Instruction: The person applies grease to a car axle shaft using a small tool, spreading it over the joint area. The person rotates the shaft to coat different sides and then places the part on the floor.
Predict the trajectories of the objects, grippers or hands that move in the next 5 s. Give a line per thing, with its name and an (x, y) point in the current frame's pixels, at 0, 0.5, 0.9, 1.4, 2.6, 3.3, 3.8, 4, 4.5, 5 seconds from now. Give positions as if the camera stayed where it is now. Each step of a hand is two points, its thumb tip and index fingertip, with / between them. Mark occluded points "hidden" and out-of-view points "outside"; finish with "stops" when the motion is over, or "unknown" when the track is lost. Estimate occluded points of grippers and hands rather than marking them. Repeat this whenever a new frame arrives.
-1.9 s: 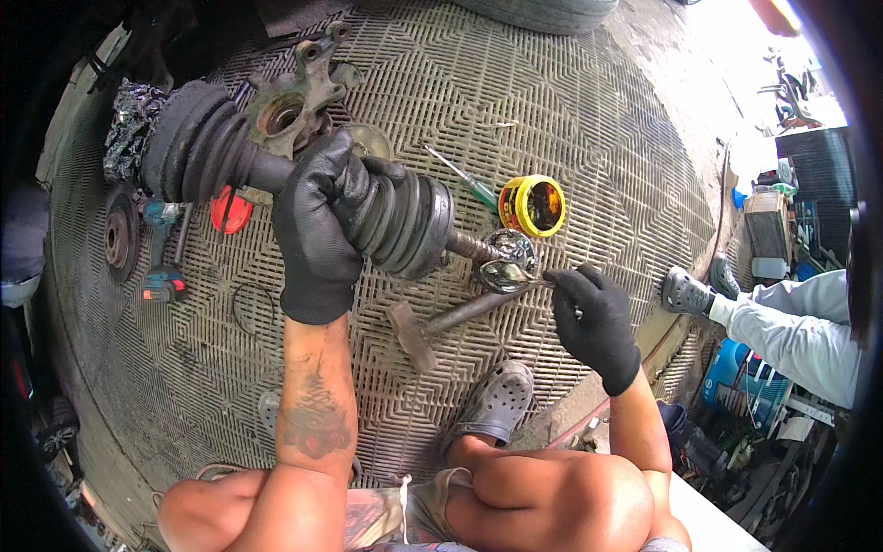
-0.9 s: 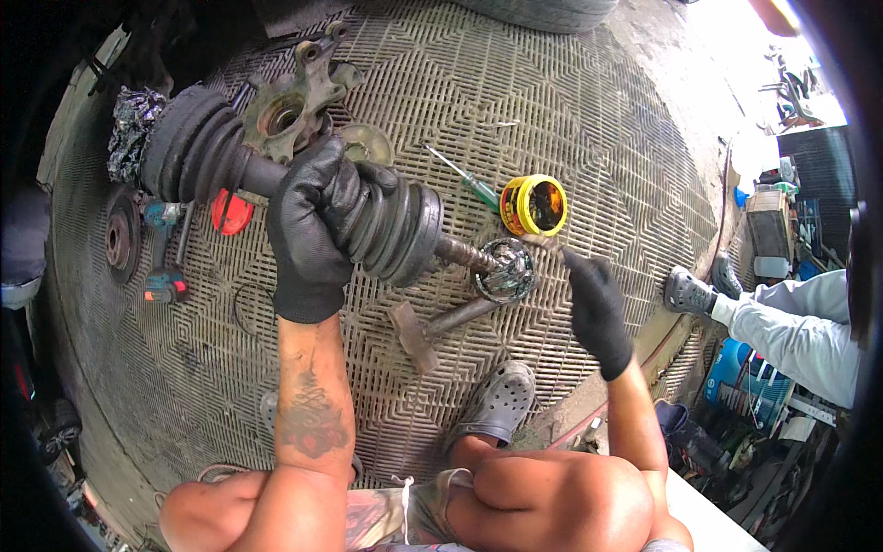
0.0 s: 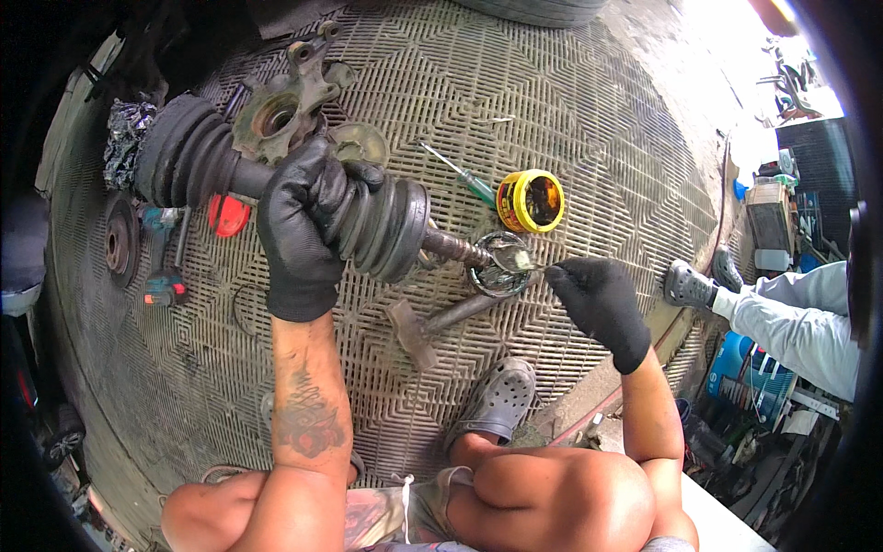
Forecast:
metal spoon: (533, 265) (557, 264) (552, 265) (553, 255) (558, 247) (554, 202) (551, 200) (548, 203) (540, 221) (537, 240)
yellow grease tub: (530, 201) (530, 201) (530, 201) (530, 201) (530, 201) (532, 202) (529, 200) (525, 208) (518, 227) (514, 238)
left hand: (310, 147)/(311, 187) (309, 144)/(310, 187) (313, 149)/(319, 181) (312, 146)/(312, 183) (311, 146)/(315, 191) (326, 145)/(328, 193) (316, 153)/(318, 201) (315, 155)/(320, 201) (315, 159)/(321, 201) (324, 169)/(336, 167)
right hand: (555, 275)/(557, 275) (566, 299)/(565, 282) (562, 314)/(561, 287) (577, 257)/(582, 262) (577, 251)/(590, 253) (565, 208)/(563, 205) (557, 206)/(555, 211) (560, 217)/(555, 212) (555, 232)/(541, 224) (550, 249)/(541, 250)

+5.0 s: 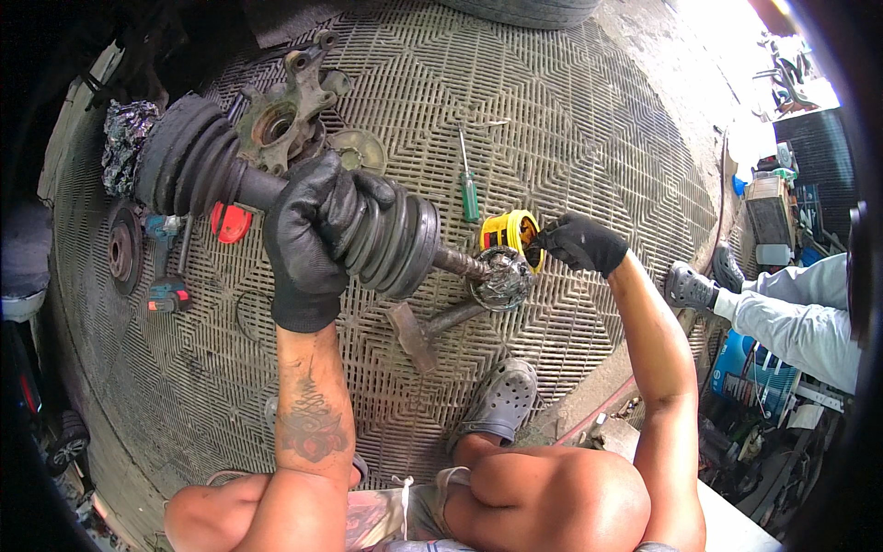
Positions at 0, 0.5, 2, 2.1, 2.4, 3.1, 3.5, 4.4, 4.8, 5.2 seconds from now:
metal spoon: (535, 240) (536, 238) (525, 286) (529, 284) (540, 256) (546, 287) (528, 247) (563, 268) (539, 265) (544, 266)
left hand: (322, 174)/(334, 173) (314, 164)/(316, 211) (314, 157)/(320, 192) (315, 157)/(321, 193) (319, 152)/(329, 188) (316, 156)/(341, 181) (318, 156)/(344, 173) (318, 163)/(334, 182) (322, 159)/(332, 196) (315, 167)/(330, 179)
right hand: (549, 249)/(540, 250) (560, 234)/(553, 240) (549, 296)/(554, 298) (547, 290)/(555, 294) (555, 257)/(571, 262) (563, 282)/(584, 295) (544, 248)/(567, 252) (579, 267)/(588, 282) (557, 262)/(576, 276) (562, 263)/(566, 283)

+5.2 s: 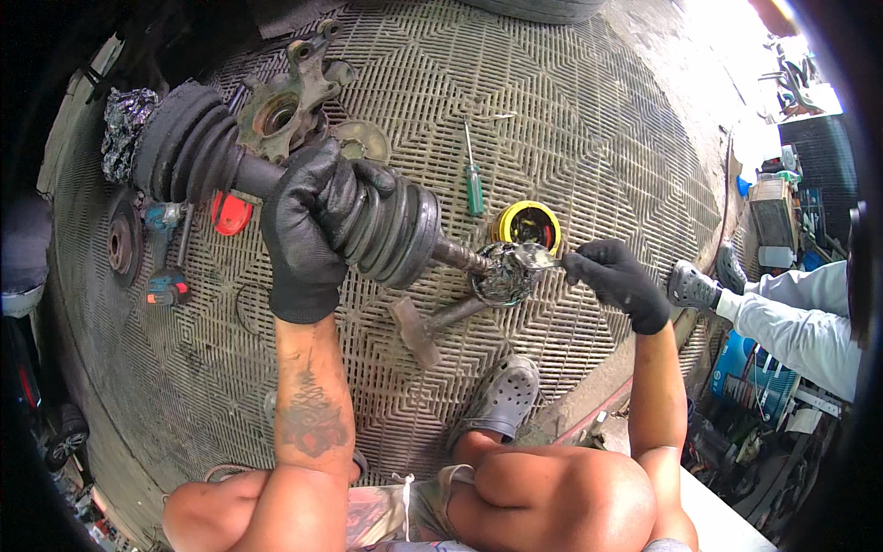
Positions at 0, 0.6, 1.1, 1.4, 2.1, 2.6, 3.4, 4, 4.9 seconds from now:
car axle shaft with black rubber boots: (344, 213) (354, 215) (351, 257) (324, 273) (189, 301) (261, 291) (311, 244) (331, 233) (316, 238)
metal spoon: (550, 262) (556, 236) (538, 272) (538, 272) (538, 272) (538, 271) (539, 270) (552, 242) (545, 235)
left hand: (320, 157)/(335, 169) (329, 158)/(330, 194) (319, 197)/(324, 252) (290, 217)/(299, 266) (81, 280)/(123, 361) (143, 269)/(185, 340) (251, 181)/(269, 247) (287, 175)/(303, 237) (283, 191)/(286, 257)
right hand: (569, 260)/(571, 280) (563, 243)/(571, 225) (505, 338)/(521, 325) (493, 346)/(502, 314) (434, 336)/(441, 308) (493, 266)/(502, 245) (531, 297)/(551, 278) (562, 279)/(564, 239) (554, 244)/(549, 239)

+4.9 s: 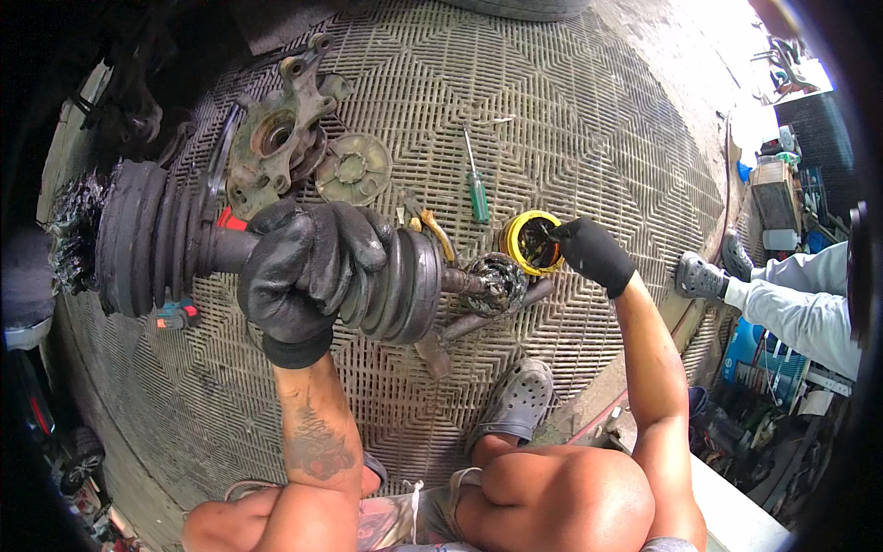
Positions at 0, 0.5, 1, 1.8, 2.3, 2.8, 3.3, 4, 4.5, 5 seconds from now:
car axle shaft with black rubber boots: (324, 266) (330, 272) (329, 275) (312, 277) (317, 276) (325, 290) (313, 285) (311, 266) stops
metal spoon: (550, 237) (552, 243) (577, 250) (523, 293) (557, 278) (511, 283) (549, 286) (544, 279) (537, 271) (512, 303)
left hand: (286, 222)/(295, 286) (304, 224)/(313, 292) (296, 244)/(313, 291) (272, 232)/(281, 293) (281, 230)/(285, 289) (285, 279)/(300, 306) (272, 250)/(290, 300) (270, 223)/(282, 271) (271, 218)/(283, 269) (274, 215)/(287, 276)
right hand: (560, 245)/(555, 240) (562, 253)/(561, 251) (597, 255)/(594, 253) (546, 313)/(534, 291) (586, 292)/(575, 272) (535, 278)/(535, 270) (572, 294)/(566, 281) (572, 284)/(569, 271) (557, 275)/(558, 268) (534, 310)/(539, 302)

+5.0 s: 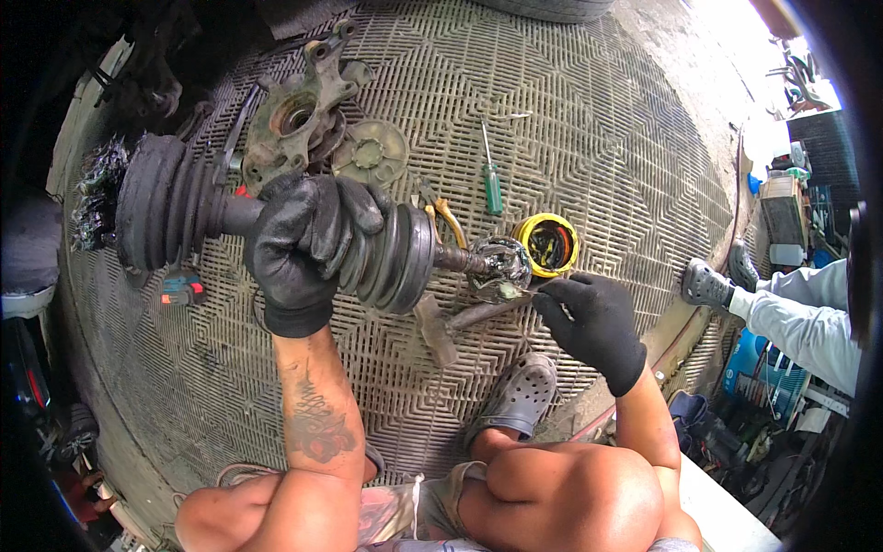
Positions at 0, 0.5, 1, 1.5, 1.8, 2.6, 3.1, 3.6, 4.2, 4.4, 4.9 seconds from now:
car axle shaft with black rubber boots: (328, 237) (324, 241) (326, 238) (329, 243) (327, 254) (335, 254) (331, 242) stops
metal spoon: (521, 291) (563, 253) (563, 250) (557, 246) (545, 264) (543, 287) (567, 266) (558, 272) (585, 243) (565, 242) (559, 248)
left hand: (294, 185)/(302, 246) (291, 192)/(296, 251) (286, 191)/(292, 243) (299, 199)/(302, 255) (289, 224)/(294, 270) (299, 219)/(305, 272) (297, 191)/(298, 249) (289, 190)/(297, 242) (293, 187)/(297, 230) stops
right hand: (542, 301)/(547, 294) (582, 262)/(586, 255) (574, 262)/(578, 254) (572, 256)/(576, 248) (563, 265)/(566, 256) (559, 288)/(566, 280) (576, 289)/(571, 290) (576, 274)/(583, 282) (603, 254)/(606, 258) (579, 251)/(574, 243) (576, 260)/(568, 251)

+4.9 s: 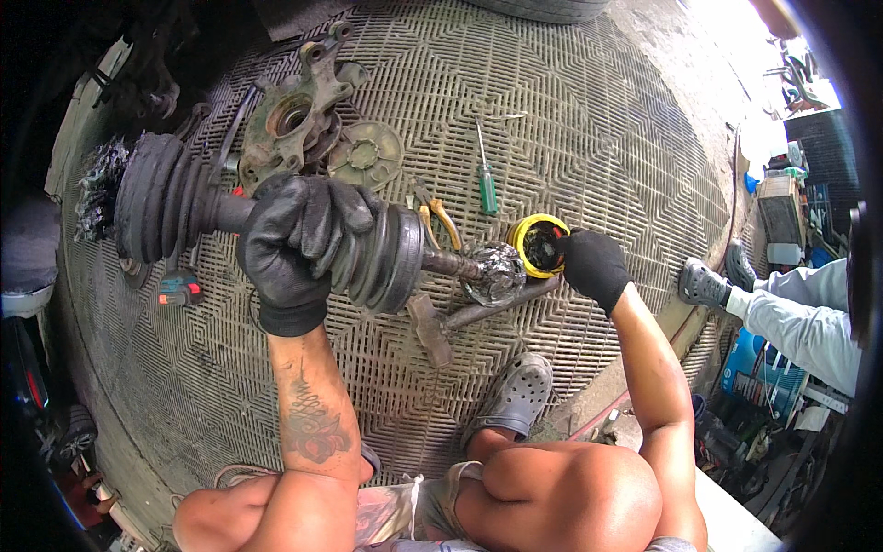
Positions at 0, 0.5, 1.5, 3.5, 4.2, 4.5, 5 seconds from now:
metal spoon: (553, 248) (538, 250) (529, 259) (527, 276) (527, 268) (550, 267) (517, 294)
yellow grease tub: (538, 246) (526, 249) (509, 249) (534, 240) stops
right hand: (570, 259)/(562, 251) (556, 266)/(550, 261) (527, 264)/(529, 277) (548, 300)/(530, 272) (554, 290)/(539, 270) (580, 287)/(571, 270) (548, 318)/(537, 291)

